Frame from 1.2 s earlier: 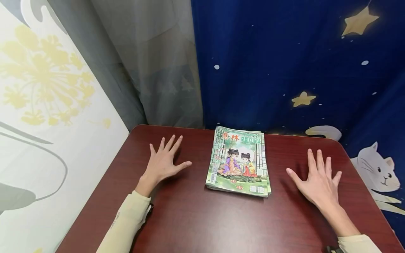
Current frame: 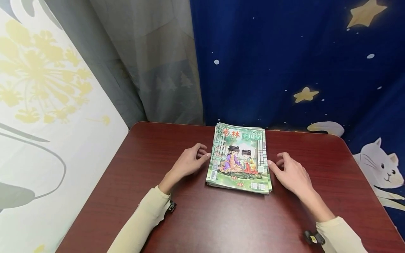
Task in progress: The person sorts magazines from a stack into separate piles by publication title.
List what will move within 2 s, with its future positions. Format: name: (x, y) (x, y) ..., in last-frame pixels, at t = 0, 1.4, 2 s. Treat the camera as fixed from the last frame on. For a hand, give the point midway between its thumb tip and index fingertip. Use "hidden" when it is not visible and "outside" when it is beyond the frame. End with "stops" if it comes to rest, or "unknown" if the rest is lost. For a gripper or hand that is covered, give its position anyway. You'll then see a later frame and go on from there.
left hand: (205, 152) (210, 165) (217, 161)
right hand: (270, 159) (258, 168) (264, 166)

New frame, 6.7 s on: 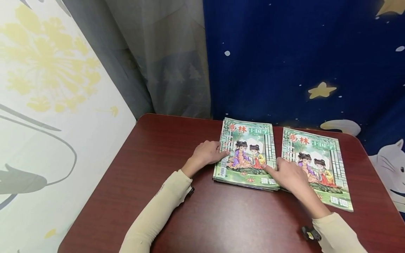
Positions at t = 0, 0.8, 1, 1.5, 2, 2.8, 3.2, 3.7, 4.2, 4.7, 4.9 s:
green illustrated magazine: (247, 152) (249, 153) (251, 154) (252, 155) (255, 156) (309, 159) (321, 169) (321, 173) stops
left hand: (220, 153) (223, 155) (225, 157) (223, 150) (228, 156) (274, 165) (287, 168) (284, 166) (286, 164) (286, 171) (287, 176)
right hand: (267, 169) (269, 171) (270, 173) (270, 175) (274, 174) (329, 184) (341, 191) (344, 197) (340, 201) (322, 188) (304, 182)

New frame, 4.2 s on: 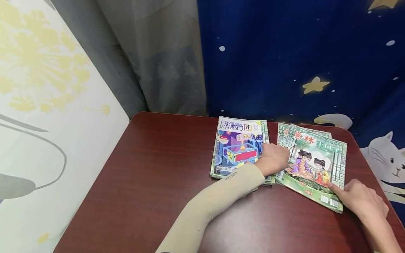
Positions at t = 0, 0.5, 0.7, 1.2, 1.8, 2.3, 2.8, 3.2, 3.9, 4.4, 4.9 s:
purple illustrated magazine: (239, 148) (239, 148) (239, 148) (239, 148) (239, 148) (241, 148) (241, 148) (247, 150) (255, 156) (266, 160) (286, 159)
left hand: (282, 158) (283, 165) (284, 170) (265, 153) (223, 146) (216, 149) (217, 148) (223, 149) (232, 150) (243, 150) (263, 147)
right hand: (335, 192) (317, 181) (301, 175) (277, 168) (263, 163) (262, 158) (263, 158) (263, 158) (273, 162) (284, 164) (304, 166)

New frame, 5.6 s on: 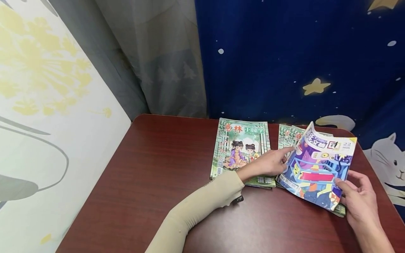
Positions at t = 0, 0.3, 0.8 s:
purple illustrated magazine: (318, 167) (320, 168) (309, 154)
left hand: (288, 157) (288, 156) (273, 149)
right hand: (338, 174) (343, 176) (328, 170)

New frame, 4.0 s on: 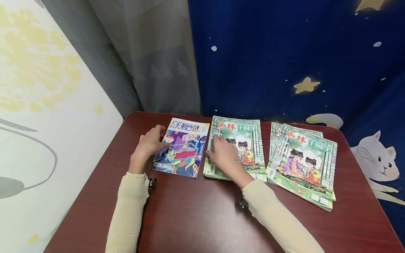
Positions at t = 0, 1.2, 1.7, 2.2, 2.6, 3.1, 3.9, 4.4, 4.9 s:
green illustrated magazine: (235, 148) (236, 148) (238, 148) (243, 152) (260, 149) (288, 157) (309, 169) stops
left hand: (164, 137) (206, 158) (207, 160) (217, 151) (229, 148) (253, 151) (273, 162) (272, 159) (268, 161)
right hand: (207, 145) (253, 152) (255, 151) (264, 156) (282, 156) (309, 170) (328, 184) (335, 187) (314, 178)

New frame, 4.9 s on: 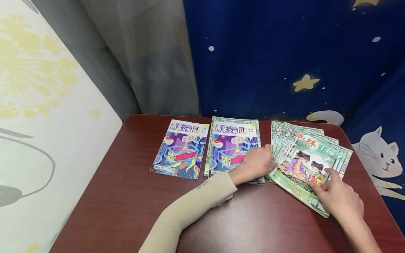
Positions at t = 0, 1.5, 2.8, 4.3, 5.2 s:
purple illustrated magazine: (235, 150) (235, 151) (249, 145) (178, 153) (177, 156)
left hand: (269, 160) (211, 151) (223, 133) (155, 145) (164, 144)
right hand: (317, 176) (254, 161) (266, 154) (191, 162) (198, 156)

